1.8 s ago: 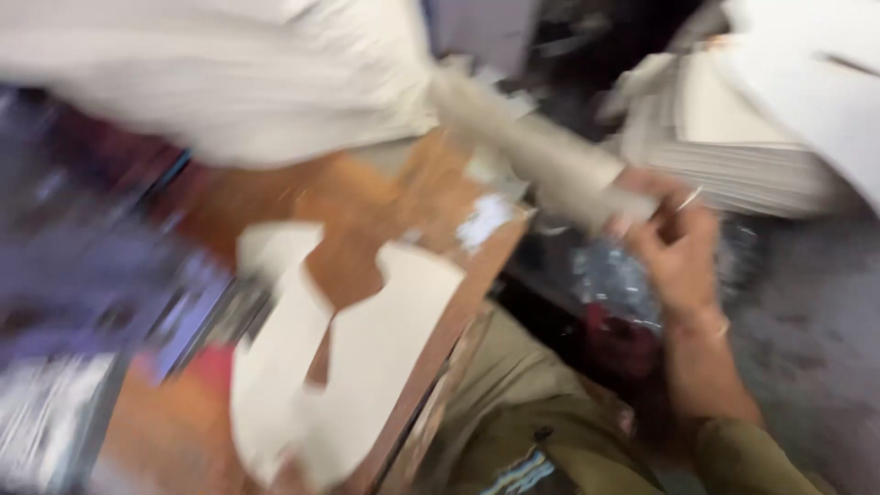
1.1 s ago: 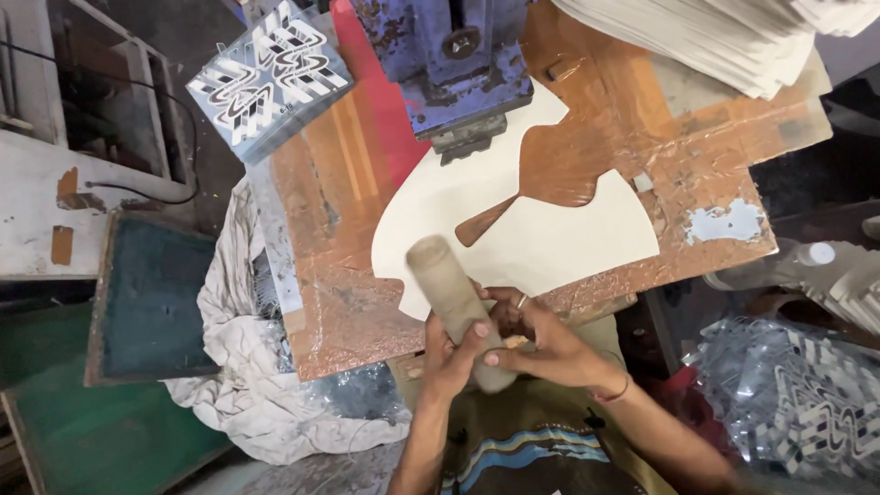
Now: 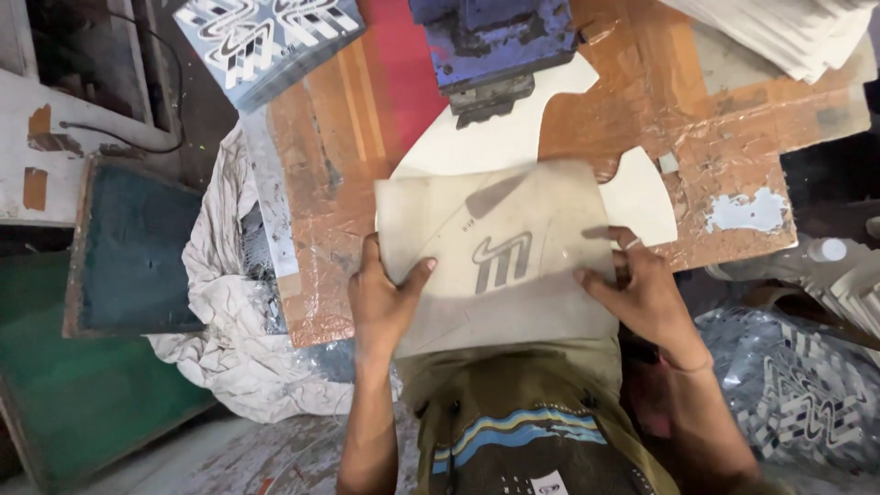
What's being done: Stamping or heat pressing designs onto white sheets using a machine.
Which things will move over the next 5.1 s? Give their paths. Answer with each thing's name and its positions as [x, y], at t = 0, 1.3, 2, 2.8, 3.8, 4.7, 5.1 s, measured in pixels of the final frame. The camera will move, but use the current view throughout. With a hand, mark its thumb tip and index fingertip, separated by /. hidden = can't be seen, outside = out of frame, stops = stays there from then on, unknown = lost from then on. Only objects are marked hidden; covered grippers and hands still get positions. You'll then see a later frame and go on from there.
translucent logo template sheet: [495, 258] [476, 186] [476, 183] stops
white shoe-upper cutout: [495, 158] [501, 279] stops
left hand: [428, 259]/[393, 235] [441, 214]/[378, 149] [452, 236]/[398, 177] [446, 240]/[414, 195] stops
right hand: [583, 271]/[592, 229] [556, 132]/[551, 96] [541, 151]/[553, 105] [544, 129]/[551, 101] stops

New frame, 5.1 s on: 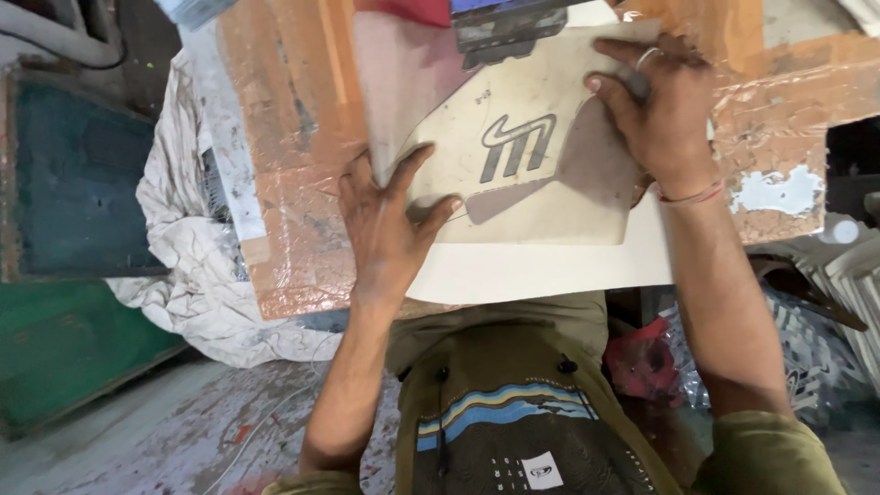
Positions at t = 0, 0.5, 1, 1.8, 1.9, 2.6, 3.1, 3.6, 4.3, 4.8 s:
translucent logo template sheet: [500, 135] [500, 133] [497, 136] [495, 130] [496, 128] [498, 132] [503, 126] [502, 84] [508, 91] [507, 88]
white shoe-upper cutout: [520, 253] [516, 249] [515, 251] [514, 244] [516, 242] [517, 247] [519, 242] [516, 174] stops
left hand: [461, 205]/[427, 148] [464, 207]/[428, 150] [466, 204]/[405, 125] [459, 201]/[419, 155] [459, 201]/[417, 151] [461, 199]/[419, 152] [463, 197]/[417, 158] [463, 120]/[418, 75] stops
right hand: [595, 82]/[604, 54] [595, 79]/[606, 47] [589, 80]/[610, 33] [590, 69]/[602, 42] [590, 70]/[602, 40] [594, 70]/[603, 42] [599, 65]/[609, 39] [619, 8]/outside outside outside

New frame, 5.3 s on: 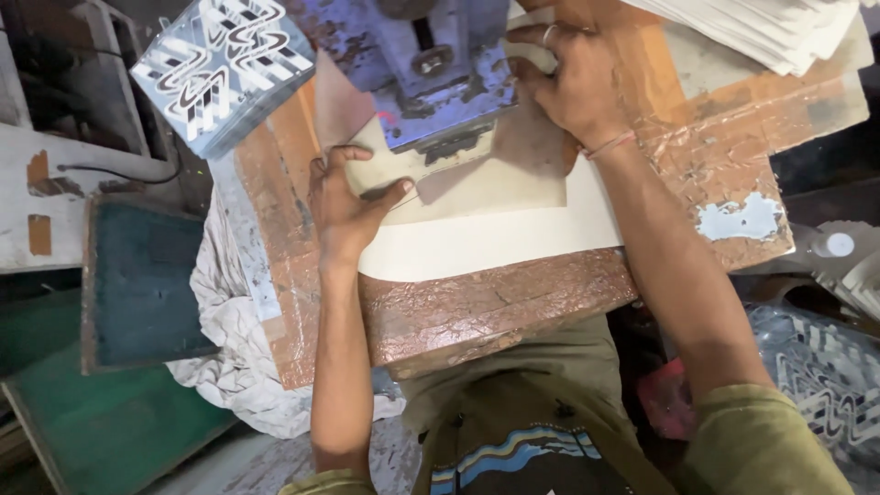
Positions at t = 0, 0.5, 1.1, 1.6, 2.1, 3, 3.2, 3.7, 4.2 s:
translucent logo template sheet: [451, 162] [464, 159] [464, 153] [443, 161] [444, 166] [447, 162] [449, 161] [446, 160] [474, 155]
white shoe-upper cutout: [467, 228] [520, 232] [521, 227] [445, 250] [411, 260] [435, 246] [438, 245] [435, 250] [444, 280]
left hand: [409, 186]/[364, 158] [403, 187]/[357, 152] [402, 183]/[356, 148] [403, 186]/[358, 155] [405, 188]/[359, 159] [408, 185]/[363, 156] [409, 185]/[363, 155] [409, 184]/[362, 152] [407, 143]/[371, 105]
right hand: [518, 64]/[515, 36] [515, 61]/[514, 33] [514, 58]/[514, 32] [508, 72]/[509, 42] [527, 73]/[516, 43] [523, 65]/[514, 38] [522, 65]/[515, 37] [523, 66]/[514, 38] [540, 115]/[555, 82]

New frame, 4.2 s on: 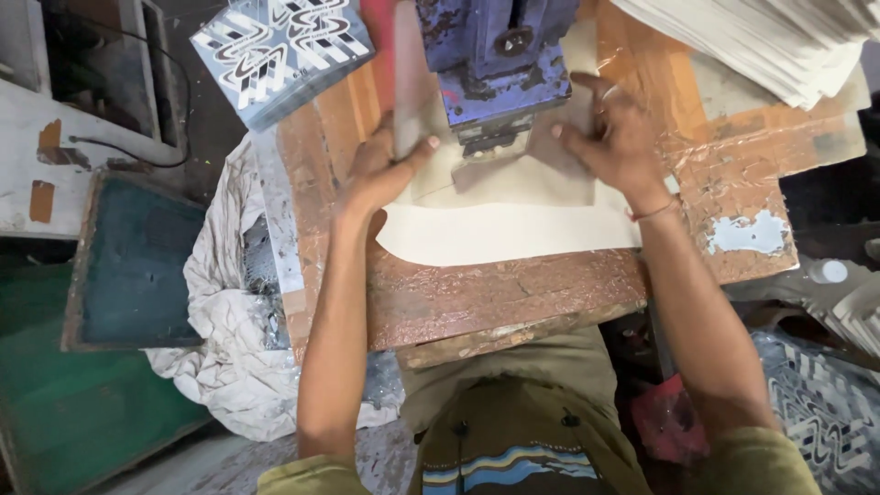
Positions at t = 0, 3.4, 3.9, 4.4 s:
translucent logo template sheet: [495, 158] [407, 325] hidden hidden
left hand: [434, 141]/[398, 105] [424, 351]/[423, 334] unknown
right hand: [559, 124]/[576, 95] [449, 314]/[438, 293] unknown

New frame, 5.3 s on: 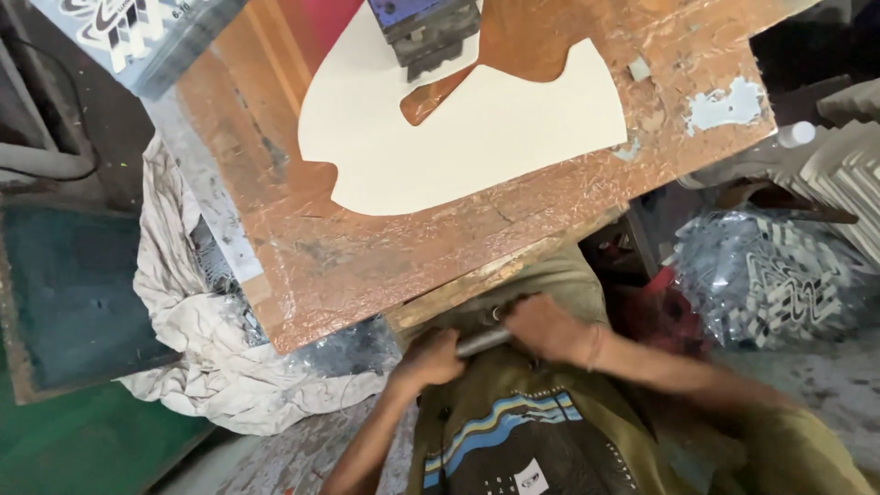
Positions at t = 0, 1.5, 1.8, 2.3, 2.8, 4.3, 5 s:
translucent logo template sheet: [481, 341] [513, 303] [492, 304] [512, 294] [507, 291] hidden hidden
white shoe-upper cutout: [454, 144] [454, 144] [454, 144] [454, 144] [454, 144] [433, 83] [458, 75]
left hand: [458, 361]/[458, 334] [483, 336]/[460, 303] [455, 345]/[428, 318] [495, 342]/[474, 302] [495, 319]/[481, 284] [448, 131]/[440, 115] [443, 148]/[444, 127]
right hand: [523, 334]/[516, 325] [555, 293]/[547, 282] [564, 265]/[563, 269] [557, 275]/[571, 265] [535, 272]/[540, 279] [497, 56]/[510, 46] [506, 60]/[513, 47]

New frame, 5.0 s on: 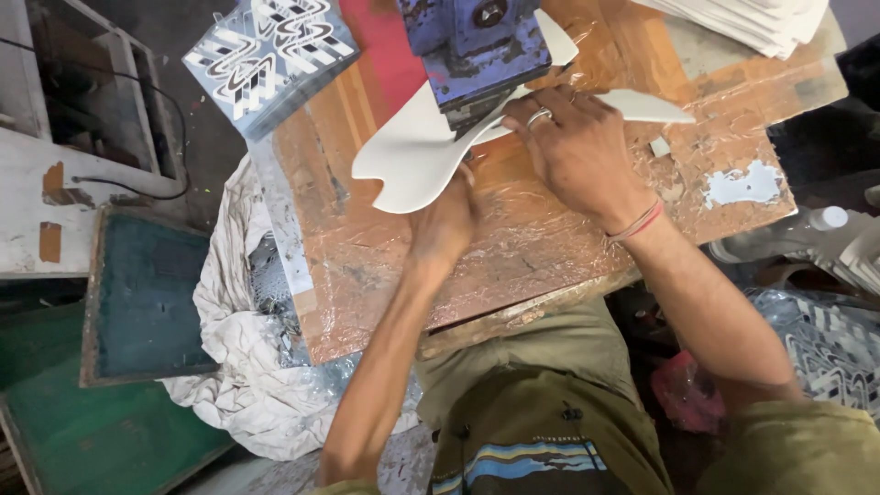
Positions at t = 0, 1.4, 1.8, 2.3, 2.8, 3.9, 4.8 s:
white shoe-upper cutout: [447, 148] [469, 206] [476, 214] [481, 209] [479, 215] stops
piece of brown tape: hidden [429, 255] [427, 222] [443, 220] [438, 229] stops
left hand: [459, 192]/[461, 174] [418, 227]/[419, 200] [429, 191]/[426, 162] [451, 180]/[460, 150] [446, 183]/[466, 155] [455, 181]/[467, 152] [457, 182]/[463, 151]
right hand: [511, 122]/[519, 111] [463, 172]/[481, 165] [483, 165]/[494, 167] [488, 174]/[489, 162] [472, 181]/[472, 168] stops

